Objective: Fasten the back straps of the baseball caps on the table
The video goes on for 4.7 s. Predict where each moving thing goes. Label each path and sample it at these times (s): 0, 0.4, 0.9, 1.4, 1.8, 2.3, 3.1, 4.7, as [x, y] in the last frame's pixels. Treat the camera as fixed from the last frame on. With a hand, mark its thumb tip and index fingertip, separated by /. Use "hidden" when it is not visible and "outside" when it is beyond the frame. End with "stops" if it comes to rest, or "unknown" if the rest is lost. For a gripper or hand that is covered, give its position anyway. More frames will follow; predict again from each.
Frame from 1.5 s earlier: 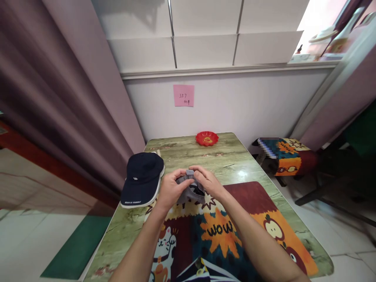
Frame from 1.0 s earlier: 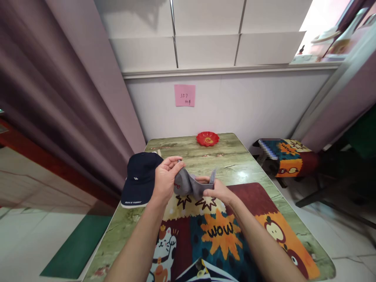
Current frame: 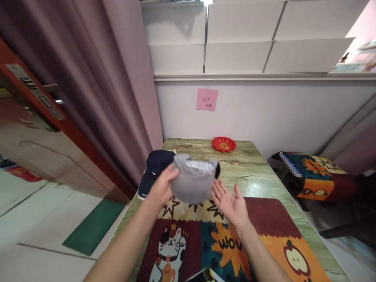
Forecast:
gray baseball cap: [194, 179] [158, 172] [162, 169] [160, 171] [161, 172] [161, 171] [160, 174] [160, 174]
left hand: [179, 171]/[183, 163] [149, 170]/[147, 168] [171, 164]/[156, 153] [166, 173]/[152, 162] [166, 174]/[153, 163] [165, 173]/[153, 162] [207, 192]/[208, 199] unknown
right hand: [234, 183]/[222, 180] [223, 190]/[214, 187] [223, 191]/[215, 189] [225, 191]/[217, 189] [228, 191]/[219, 189] [228, 191]/[221, 189] [225, 194]/[221, 202] [232, 162]/[224, 180]

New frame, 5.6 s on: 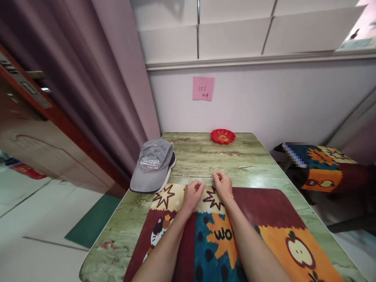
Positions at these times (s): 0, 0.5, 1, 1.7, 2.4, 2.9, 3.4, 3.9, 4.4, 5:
gray baseball cap: [153, 164] [153, 162] [151, 157] [212, 163] [211, 165] [206, 162] [207, 168] [204, 167] [204, 170] [208, 165]
left hand: [204, 182]/[202, 188] [157, 152]/[149, 150] [142, 144]/[141, 143] [201, 154]/[200, 157] [197, 153]/[195, 155] [195, 160]/[195, 156] [200, 159]/[198, 162] [207, 182]/[207, 177] [194, 175]/[197, 176] [205, 161]/[206, 159]
right hand: [214, 173]/[214, 178] [211, 173]/[211, 179] [208, 167]/[209, 172] unknown

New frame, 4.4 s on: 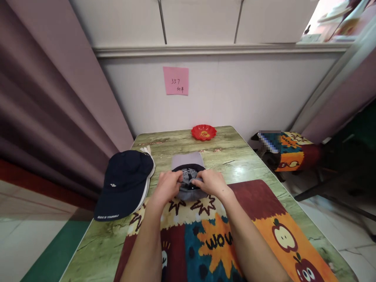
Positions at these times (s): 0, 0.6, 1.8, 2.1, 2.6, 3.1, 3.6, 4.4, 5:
left hand: [177, 185]/[181, 185] [188, 168]/[188, 166] [187, 168]/[183, 163] [191, 170]/[188, 164] [192, 170]/[188, 164] [192, 171]/[189, 166] [193, 172]/[192, 169] [196, 171]/[194, 166] [197, 176]/[194, 171]
right hand: [194, 181]/[199, 183] [197, 162]/[197, 167] [204, 158]/[202, 164] [197, 162]/[197, 170] [194, 163]/[196, 171] [196, 163]/[194, 169] [193, 166]/[188, 161] [196, 167]/[194, 168] [201, 160]/[200, 162]

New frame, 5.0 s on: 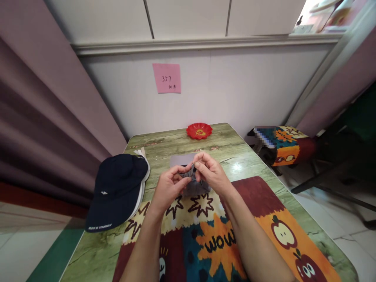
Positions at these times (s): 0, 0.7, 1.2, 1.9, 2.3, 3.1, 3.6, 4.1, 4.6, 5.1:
left hand: [192, 179]/[189, 173] [190, 175]/[187, 170] [192, 176]/[190, 170] [191, 177]/[189, 170] [192, 179]/[191, 172] [186, 174]/[183, 169] [182, 169]/[181, 170] [185, 171]/[179, 170] [184, 172]/[183, 169] [186, 175]/[185, 169]
right hand: [195, 162]/[194, 164] [192, 165]/[193, 167] [195, 168]/[195, 167] [198, 172]/[191, 170] [198, 172]/[193, 173] [187, 176]/[184, 167] [185, 173]/[185, 167] [186, 173]/[182, 166] [191, 169]/[190, 173] [192, 168]/[190, 173]

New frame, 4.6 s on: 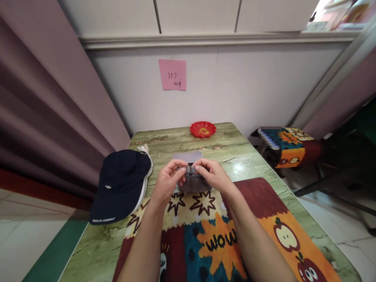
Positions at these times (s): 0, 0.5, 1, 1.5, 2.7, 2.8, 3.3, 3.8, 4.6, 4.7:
gray baseball cap: [191, 172] [190, 172] [189, 172] [189, 172] [190, 173] [190, 173] [189, 174] [189, 176] [190, 179] [192, 180]
left hand: [188, 170]/[187, 166] [190, 172]/[189, 167] [191, 173]/[190, 167] [192, 173]/[190, 167] [188, 168]/[183, 158] [187, 168]/[182, 158] [188, 172]/[189, 172] [181, 174]/[179, 180] [170, 184]/[180, 181] [174, 182]/[179, 182]
right hand: [195, 167]/[194, 171] [196, 166]/[194, 170] [195, 165]/[195, 172] [192, 166]/[193, 172] [191, 168]/[189, 162] [192, 168]/[189, 162] [191, 173]/[186, 164] [194, 169]/[195, 174] [213, 176]/[200, 176] [210, 173]/[200, 173]

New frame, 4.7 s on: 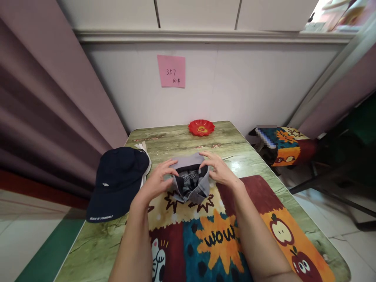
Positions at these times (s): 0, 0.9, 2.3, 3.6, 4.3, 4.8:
gray baseball cap: [190, 178] [192, 172] [198, 155] [246, 159] stops
left hand: [173, 179]/[178, 179] [189, 170]/[187, 159] [174, 187]/[174, 180] [175, 187]/[179, 184] [180, 192]/[182, 190] [115, 164]/[106, 163]
right hand: [208, 170]/[199, 171] [197, 167]/[193, 155] [211, 159]/[213, 157] [267, 171]/[274, 166] [200, 156]/[200, 157] [203, 159]/[204, 160]

